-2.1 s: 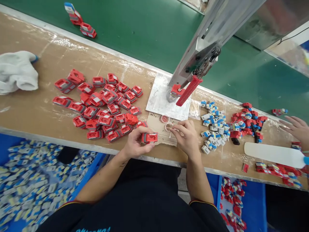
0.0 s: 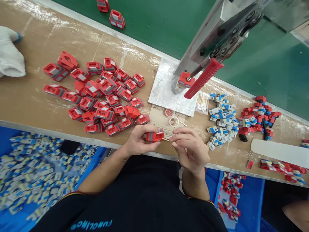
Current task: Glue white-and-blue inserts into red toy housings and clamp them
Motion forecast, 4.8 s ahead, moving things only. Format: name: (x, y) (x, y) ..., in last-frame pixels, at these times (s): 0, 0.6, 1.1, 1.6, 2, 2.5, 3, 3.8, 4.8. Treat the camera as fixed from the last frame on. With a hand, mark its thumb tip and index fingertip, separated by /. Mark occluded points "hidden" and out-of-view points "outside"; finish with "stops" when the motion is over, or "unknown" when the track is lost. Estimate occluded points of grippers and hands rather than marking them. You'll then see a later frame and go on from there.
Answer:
red toy housing: (154, 136) (155, 136) (156, 137) (154, 136) (152, 130) (161, 137) (182, 146) (164, 153) (162, 141)
white-and-blue insert: hidden hidden hidden hidden hidden (240, 128) (204, 156) hidden (164, 152)
cotton swab: (168, 139) (163, 139) (167, 140) (188, 131) (182, 123) stops
left hand: (162, 144)/(161, 134) (163, 145)/(163, 133) (163, 144)/(162, 135) (161, 145)/(159, 135) (153, 137)/(151, 126) (165, 143)/(162, 127) (185, 156)/(184, 140) (178, 172)/(180, 157) (162, 159)/(159, 130)
right hand: (174, 141)/(173, 146) (169, 142)/(168, 145) (172, 143)/(170, 147) (188, 132)/(190, 135) (213, 122)/(214, 115) (231, 132)/(234, 126) (213, 165)/(202, 148) (177, 166)/(167, 167) (182, 162)/(184, 129)

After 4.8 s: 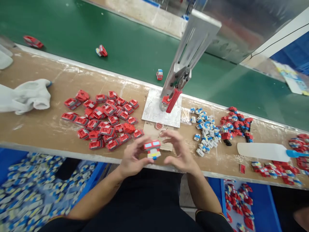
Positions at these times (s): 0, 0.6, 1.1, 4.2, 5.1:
red toy housing: (152, 145) (119, 127) (129, 120) (167, 100) (167, 100)
red toy housing: (33, 42) (33, 42) (33, 42) (91, 51) (149, 137)
red toy housing with insert: (166, 101) (166, 101) (180, 102) (217, 99) (217, 99)
white-and-blue insert: (154, 154) (120, 137) (133, 128) hidden hidden
red toggle clamp lever: (173, 101) outside (174, 99) stops
left hand: (152, 159)/(149, 137) (113, 142)/(110, 127) (132, 128)/(124, 119) (112, 60)/(111, 56) (157, 143)/(151, 133)
right hand: (167, 159)/(167, 134) (225, 65)/(230, 31) (175, 101)/(177, 101) (172, 140)/(171, 134) (165, 133)/(164, 135)

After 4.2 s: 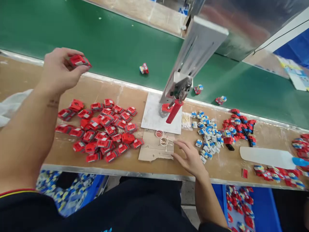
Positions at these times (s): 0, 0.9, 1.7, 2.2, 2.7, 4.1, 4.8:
red toy housing: (80, 61) (148, 151) (148, 151) (148, 150) (149, 150) (151, 153) (151, 153)
cotton swab: (170, 141) (169, 143) (159, 149) (170, 145) (169, 142) (163, 151) (162, 154)
left hand: (103, 72)/(103, 64) (157, 156)/(151, 146) (156, 157)/(156, 147) (155, 157)/(155, 147) (154, 155)/(155, 146) (154, 155)/(158, 150) (154, 155)/(157, 150)
right hand: (173, 150)/(171, 143) (165, 143)/(164, 145) (159, 149)/(163, 150) (171, 145)/(174, 146) (168, 142)/(169, 146) (162, 150)/(164, 156) (164, 154)/(166, 158)

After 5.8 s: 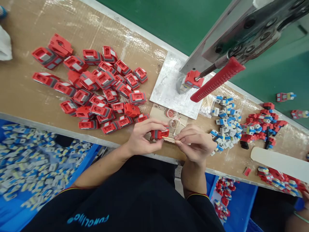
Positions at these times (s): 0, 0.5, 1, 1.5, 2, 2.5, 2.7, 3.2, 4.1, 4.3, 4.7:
red toy housing: (160, 133) (159, 134) (158, 131) (158, 131) (158, 132) (159, 133) (159, 133) (158, 133) (159, 125) (158, 130) (174, 143)
white-and-blue insert: hidden hidden hidden hidden hidden hidden hidden hidden (214, 111) (222, 111) (206, 162)
cotton swab: (170, 139) (174, 139) (176, 126) (185, 127) (181, 124) (174, 136) (172, 136) (171, 136) (184, 126) stops
left hand: (162, 136)/(167, 132) (162, 137)/(168, 132) (159, 132)/(165, 128) (160, 133)/(166, 128) (160, 133)/(165, 128) (161, 134)/(167, 129) (161, 134)/(167, 129) (161, 134)/(166, 130) (162, 134)/(157, 122) (161, 139)/(155, 124) (177, 155)/(176, 136)
right hand: (174, 139)/(178, 145) (175, 138)/(179, 144) (177, 125)/(176, 131) (185, 129)/(187, 135) (182, 125)/(183, 130) (176, 137)/(181, 143) (174, 137)/(178, 143) (172, 137)/(176, 143) (216, 115)/(214, 108) (216, 114)/(216, 106) (192, 161)/(209, 155)

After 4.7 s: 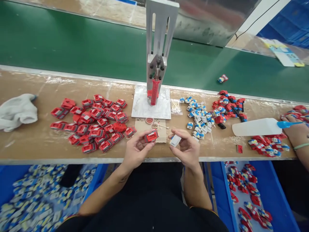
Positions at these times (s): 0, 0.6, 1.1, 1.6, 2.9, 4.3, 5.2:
red toy housing: (150, 93) (150, 93) (150, 93) (150, 93) (170, 97) hidden (203, 86)
red toy housing: (151, 136) (151, 138) (146, 139) (120, 125) (113, 137) (154, 92) (149, 98)
white-and-blue insert: (175, 140) (157, 142) (153, 145) (120, 132) (119, 140) hidden hidden
red toggle clamp lever: (155, 92) (155, 92) (155, 92) (154, 91) (160, 99) outside (154, 90)
left hand: (155, 143)/(153, 132) (152, 157)/(153, 137) (148, 149)/(149, 140) (111, 131)/(118, 127) (117, 141)/(111, 134) (155, 99)/(152, 92) (155, 101)/(153, 95)
right hand: (168, 144)/(172, 133) (149, 149)/(155, 140) (148, 152)/(151, 143) (154, 116)/(152, 106) (164, 98)/(168, 96) outside (145, 106)/(148, 105)

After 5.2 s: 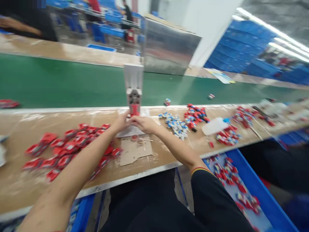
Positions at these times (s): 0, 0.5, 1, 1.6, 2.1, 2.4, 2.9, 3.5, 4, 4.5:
red toy housing: (132, 119) (136, 114) (133, 115) stops
white glue bottle with blue nozzle: (215, 126) (216, 125) (215, 131) (169, 133) (171, 137) (169, 149) (162, 148) stops
left hand: (137, 120)/(136, 115) (143, 118)/(135, 115) (111, 158)/(113, 157) (141, 143)/(144, 144) (134, 153)/(138, 152) (164, 155)/(168, 149) (150, 143)/(163, 141) (148, 139)/(160, 140) stops
right hand: (129, 125)/(132, 124) (219, 128)/(230, 128) (191, 138)/(200, 126) (169, 137)/(169, 129) (169, 146)/(168, 132) (161, 153)/(162, 144) (153, 147)/(158, 147) (156, 147)/(159, 147) (155, 145)/(160, 146) (153, 145)/(160, 148)

